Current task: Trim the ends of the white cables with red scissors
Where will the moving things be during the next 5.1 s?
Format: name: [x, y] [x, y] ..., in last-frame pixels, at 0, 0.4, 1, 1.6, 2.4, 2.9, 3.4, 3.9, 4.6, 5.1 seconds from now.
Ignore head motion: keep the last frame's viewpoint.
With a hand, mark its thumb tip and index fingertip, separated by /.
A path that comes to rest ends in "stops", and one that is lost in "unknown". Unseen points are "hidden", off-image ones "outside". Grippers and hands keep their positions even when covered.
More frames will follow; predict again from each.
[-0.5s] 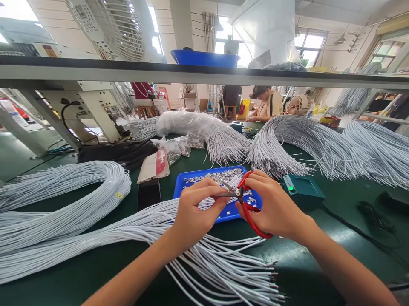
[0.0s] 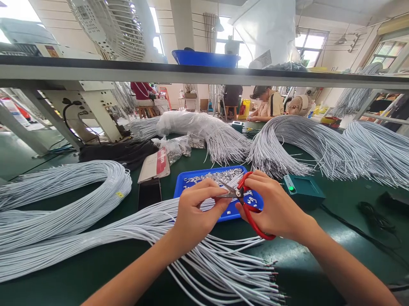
red-handled scissors: [246, 200] [252, 191] [266, 201] [263, 198] [265, 196] [268, 186] [255, 194] [263, 193] [275, 188] [268, 193]
white cable: [216, 200] [207, 205] [232, 204] [232, 202] [232, 201] [224, 217] [272, 283] hidden hidden hidden
white cable: hidden hidden hidden hidden hidden hidden hidden hidden [248, 204] [238, 220]
left hand: [230, 199]/[234, 199] [218, 189]/[219, 189] [240, 209]/[237, 211] [241, 207]/[238, 208] [242, 203]/[235, 206] [238, 202]/[231, 213] [278, 292]/[279, 291] [214, 205]/[216, 205] [249, 213]/[242, 221] [251, 214]/[249, 208]
right hand: [238, 205]/[241, 201] [245, 193]/[253, 195] [243, 200]/[247, 201] [240, 200]/[243, 198] [241, 199]/[242, 196] [242, 190]/[248, 189] [249, 195]/[250, 195] [258, 192]/[259, 194] [267, 186]/[267, 188] [256, 196]/[257, 197]

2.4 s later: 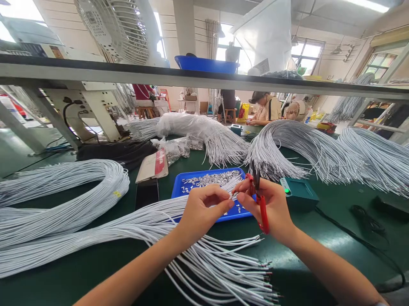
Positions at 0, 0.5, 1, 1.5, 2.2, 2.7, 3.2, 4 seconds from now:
red-handled scissors: [259, 196] [262, 186] [252, 196] [259, 195] [271, 190] [264, 195] [257, 207] [257, 205]
white cable: [228, 200] [221, 214] [266, 282] hidden hidden hidden hidden hidden
white cable: hidden hidden hidden hidden [244, 205] [235, 221] stops
left hand: [238, 202]/[231, 205] [234, 200]/[227, 211] [271, 290]/[273, 290] [211, 206]/[213, 206] [245, 214]/[238, 221] [247, 214]/[246, 209] [247, 216]/[243, 216] [246, 216]/[242, 218]
right hand: [237, 199]/[238, 195] [239, 189]/[244, 189] [246, 196]/[247, 196] [255, 193]/[256, 196] [263, 188]/[263, 190] [252, 197]/[254, 198] [243, 209]/[248, 209] [243, 209]/[248, 209]

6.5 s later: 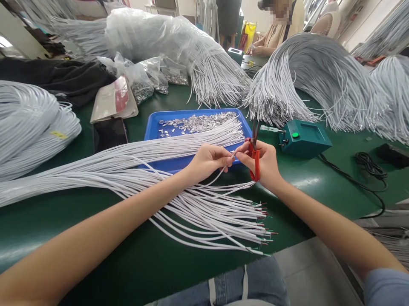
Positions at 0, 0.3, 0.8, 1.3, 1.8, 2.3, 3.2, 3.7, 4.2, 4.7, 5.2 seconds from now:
red-handled scissors: [254, 150] [255, 150] [244, 155] [243, 158] [243, 159] [247, 152] [251, 155] [250, 156] [257, 149] [254, 153] [254, 153]
white cable: [221, 172] [221, 172] [214, 166] [214, 169] [213, 168] [212, 163] [222, 173] stops
left hand: [239, 161]/[232, 166] [241, 162]/[232, 163] [231, 148]/[228, 151] [231, 152]/[233, 153] [231, 154]/[234, 153] [225, 142]/[222, 147] [242, 163]/[232, 165] [240, 161]/[229, 165] [235, 159]/[234, 164] [235, 160]/[231, 171] [238, 160]/[234, 164]
right hand: [234, 157]/[239, 155] [237, 154]/[239, 155] [235, 157]/[240, 156] [236, 162]/[239, 159] [234, 163]/[239, 161] [237, 154]/[245, 155] [231, 158]/[239, 157] [231, 158]/[242, 158] [241, 151]/[247, 154] [238, 158]/[247, 158] [234, 160]/[246, 159]

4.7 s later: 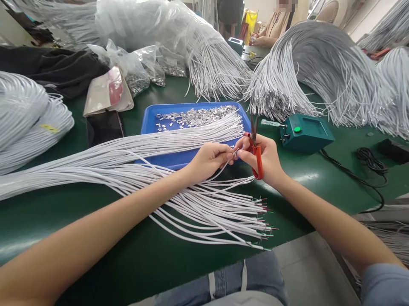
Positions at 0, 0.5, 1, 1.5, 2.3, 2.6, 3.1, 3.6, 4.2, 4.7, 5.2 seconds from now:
red-handled scissors: [255, 148] [255, 147] [258, 142] [259, 134] [266, 134] [267, 133] [267, 132] [266, 132] [269, 133] [268, 134] [256, 141]
white cable: hidden hidden hidden hidden hidden hidden hidden [210, 140] [220, 138] [255, 183] [227, 163]
left hand: [235, 155]/[231, 166] [238, 155]/[234, 159] [236, 154]/[232, 156] [236, 166]/[238, 166] [214, 149]/[212, 153] [204, 142]/[198, 149] [203, 142]/[198, 148] [205, 141]/[201, 143] [219, 138]/[217, 144] [262, 188]/[250, 199] [241, 163]/[234, 161]
right hand: [238, 153]/[247, 153] [234, 154]/[247, 153] [242, 144]/[250, 145] [250, 135]/[253, 135] [257, 130]/[261, 134] [257, 129]/[262, 134] [257, 129]/[262, 134] [257, 129]/[261, 134] [258, 129]/[264, 134] [253, 128]/[259, 134] [235, 149]/[242, 146]

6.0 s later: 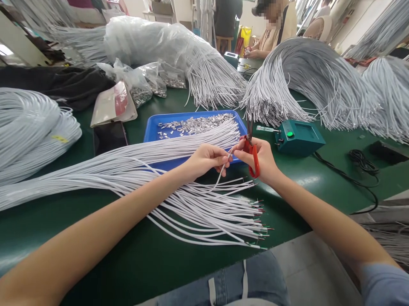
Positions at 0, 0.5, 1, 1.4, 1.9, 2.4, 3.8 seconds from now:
red-handled scissors: [250, 149] [247, 152] [240, 155] [241, 157] [245, 151] [250, 152] [249, 153]
white cable: [221, 171] [219, 170] [215, 171] [215, 172] [213, 167] [220, 170] [220, 173]
left hand: [235, 161]/[229, 166] [234, 156]/[229, 157] [229, 154]/[229, 155] [232, 156]/[230, 156] [225, 146]/[221, 149] [235, 162]/[229, 162] [238, 164]/[228, 165]
right hand: [232, 153]/[238, 152] [233, 150]/[235, 151] [232, 161]/[237, 159] [232, 162]/[236, 160] [237, 152]/[243, 153] [232, 153]/[238, 152] [231, 156]/[239, 155]

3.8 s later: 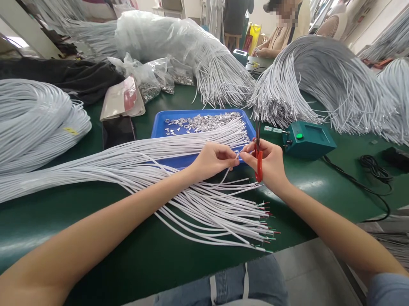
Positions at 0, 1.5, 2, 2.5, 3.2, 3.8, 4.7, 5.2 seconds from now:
red-handled scissors: [258, 153] [261, 149] [263, 145] [267, 139] [272, 137] [273, 137] [259, 150] [257, 150]
white cable: [227, 173] [228, 172] [226, 170] [238, 171] hidden hidden hidden hidden
white cable: hidden hidden hidden hidden [214, 138] [236, 149] [228, 169] [228, 169]
left hand: [247, 165]/[236, 165] [244, 162]/[236, 164] [241, 161]/[235, 162] [241, 175]/[242, 175] [208, 148]/[206, 151] [233, 153]/[229, 160] [245, 158]/[238, 164] [244, 160]/[237, 162]
right hand: [240, 156]/[248, 155] [242, 154]/[250, 153] [247, 147]/[252, 149] [258, 134]/[262, 136] [264, 130]/[266, 136] [264, 132]/[267, 137] [239, 152]/[245, 153] [239, 152]/[246, 154]

